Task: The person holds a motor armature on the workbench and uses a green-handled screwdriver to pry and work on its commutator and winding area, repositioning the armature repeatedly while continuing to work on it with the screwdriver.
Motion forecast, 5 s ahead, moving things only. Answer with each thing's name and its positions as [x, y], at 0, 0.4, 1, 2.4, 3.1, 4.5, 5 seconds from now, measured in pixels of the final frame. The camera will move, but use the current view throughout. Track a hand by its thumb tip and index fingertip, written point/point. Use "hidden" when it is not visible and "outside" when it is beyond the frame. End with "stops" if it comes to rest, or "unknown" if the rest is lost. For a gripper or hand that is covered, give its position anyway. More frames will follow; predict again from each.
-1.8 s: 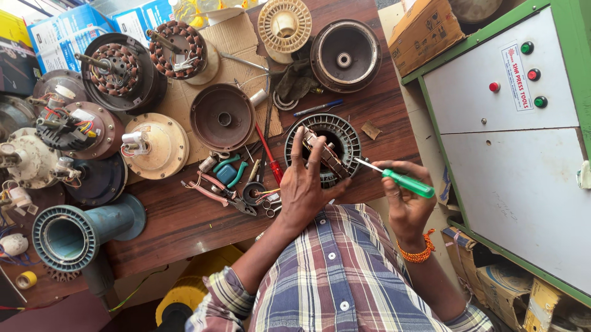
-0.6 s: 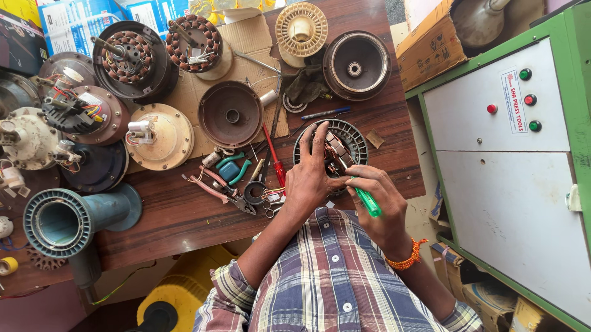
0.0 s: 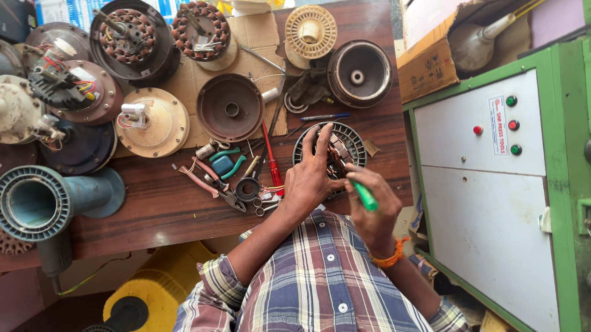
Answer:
green-handled screwdriver: [358, 187] [361, 170] [389, 178] [365, 162] [396, 162] [352, 207] [343, 210]
copper-wound motor armature: [336, 156] [336, 156] [333, 165] [332, 164] [333, 159] [319, 168] [319, 167]
left hand: [346, 184]/[327, 122] [352, 183]/[327, 123] [350, 197]/[321, 130] [349, 195]/[321, 131] [348, 190]/[323, 124] [334, 198]/[305, 138] [333, 197]/[305, 138]
right hand: [348, 181]/[352, 173] [350, 172]/[354, 159] [381, 178]/[387, 166] [352, 164]/[355, 144] [383, 163]/[389, 149] [337, 204]/[345, 194] [340, 208]/[333, 192]

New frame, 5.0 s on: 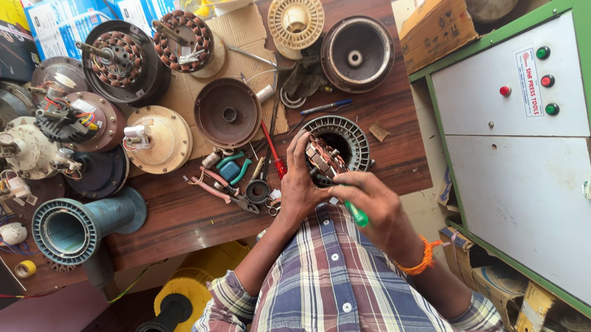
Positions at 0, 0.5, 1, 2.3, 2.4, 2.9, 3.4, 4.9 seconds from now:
green-handled screwdriver: [350, 205] [391, 195] [363, 187] [361, 204] [364, 202] [356, 194] [372, 205] [365, 171]
copper-wound motor armature: [324, 160] [328, 161] [328, 163] [333, 161] [333, 161] [328, 158] [332, 162] [342, 146]
left hand: [344, 187]/[305, 132] [351, 192]/[305, 133] [353, 191]/[309, 134] [353, 189]/[314, 133] [354, 188]/[313, 134] [347, 185]/[308, 132] [355, 189]/[309, 133] [363, 173]/[321, 115]
right hand: [348, 202]/[337, 187] [371, 199]/[382, 182] [361, 196]/[352, 173] [360, 207]/[343, 198] [359, 205]/[344, 198] [348, 196]/[341, 187] [358, 204]/[354, 202] [352, 168]/[354, 157]

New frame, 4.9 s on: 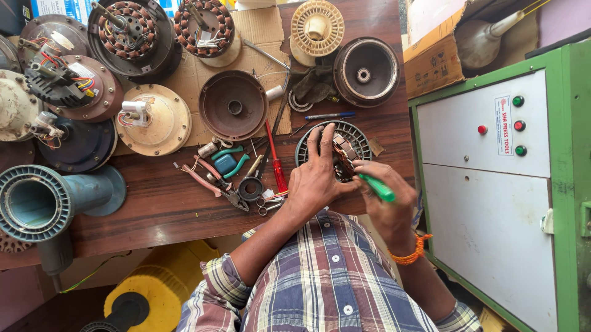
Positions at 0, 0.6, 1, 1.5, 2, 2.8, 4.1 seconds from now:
green-handled screwdriver: [368, 180] [366, 197] [386, 189] [399, 190] [393, 191] [363, 189] [360, 183]
copper-wound motor armature: [343, 155] [345, 155] [348, 152] [340, 154] [330, 163] [336, 154] [341, 153]
left hand: [359, 184]/[328, 122] [363, 188]/[332, 123] [368, 184]/[333, 121] [356, 187]/[326, 118] [352, 198]/[319, 132] [353, 185]/[323, 123] [359, 182]/[327, 122]
right hand: [355, 176]/[359, 165] [355, 188]/[357, 182] [371, 184]/[374, 177] [386, 186]/[389, 178] [378, 190]/[386, 181] [350, 185]/[356, 176] [350, 176]/[350, 165]

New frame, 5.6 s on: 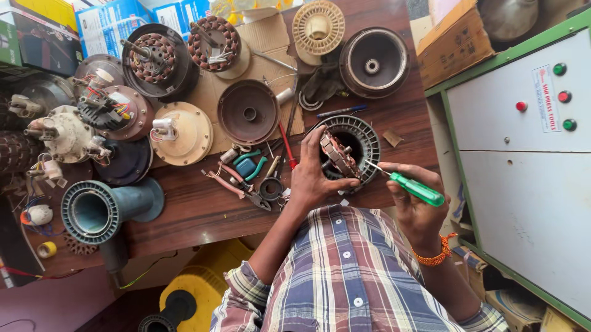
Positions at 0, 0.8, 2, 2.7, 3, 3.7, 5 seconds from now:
green-handled screwdriver: [404, 183] [375, 190] [378, 190] [378, 163] [360, 144] [379, 172] [406, 178]
right hand: [388, 181]/[401, 165] [358, 184]/[363, 176] [362, 185]/[366, 179] [362, 165]/[362, 150] [352, 153]/[349, 134] [367, 170]/[365, 160] [395, 180]/[397, 168]

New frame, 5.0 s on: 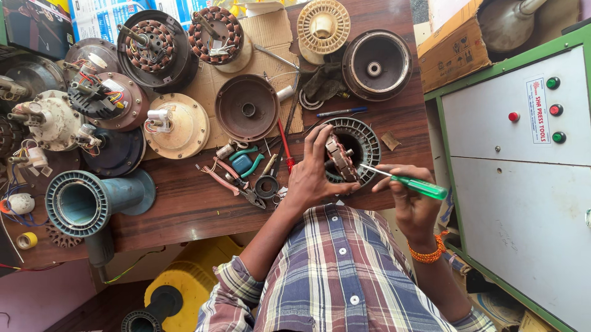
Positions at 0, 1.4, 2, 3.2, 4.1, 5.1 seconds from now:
green-handled screwdriver: [404, 181] [384, 189] [384, 179] [372, 159] [375, 179] [399, 196]
left hand: [358, 189]/[327, 123] [359, 192]/[330, 129] [362, 190]/[333, 127] [361, 192]/[339, 127] [360, 196]/[334, 132] [367, 191]/[339, 125]
right hand: [393, 183]/[395, 171] [367, 183]/[366, 175] [369, 175]/[368, 163] [362, 168]/[357, 149] [363, 181]/[361, 164] [381, 190]/[389, 182]

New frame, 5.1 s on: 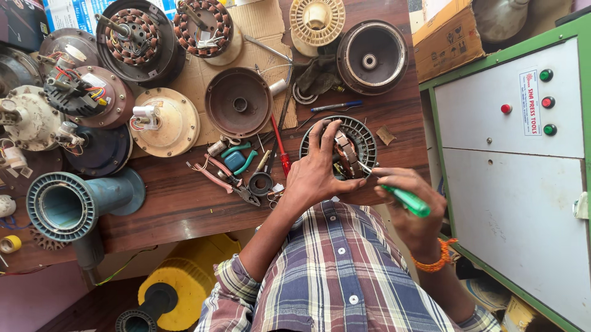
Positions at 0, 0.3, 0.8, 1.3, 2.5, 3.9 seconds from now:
green-handled screwdriver: [395, 192] [387, 190] [377, 188] [377, 187] [373, 154] [379, 178]
copper-wound motor armature: [345, 154] [349, 150] [354, 148] [356, 146] [353, 141] [341, 147]
left hand: [362, 186]/[334, 119] [369, 179]/[338, 115] [370, 176]/[338, 113] [372, 176]/[340, 114] [373, 168]/[337, 110] [364, 169]/[324, 116]
right hand: [378, 185]/[386, 177] [372, 188]/[379, 178] [363, 185]/[368, 176] [366, 182]/[369, 176] [362, 157]/[367, 141] [364, 176]/[371, 166]

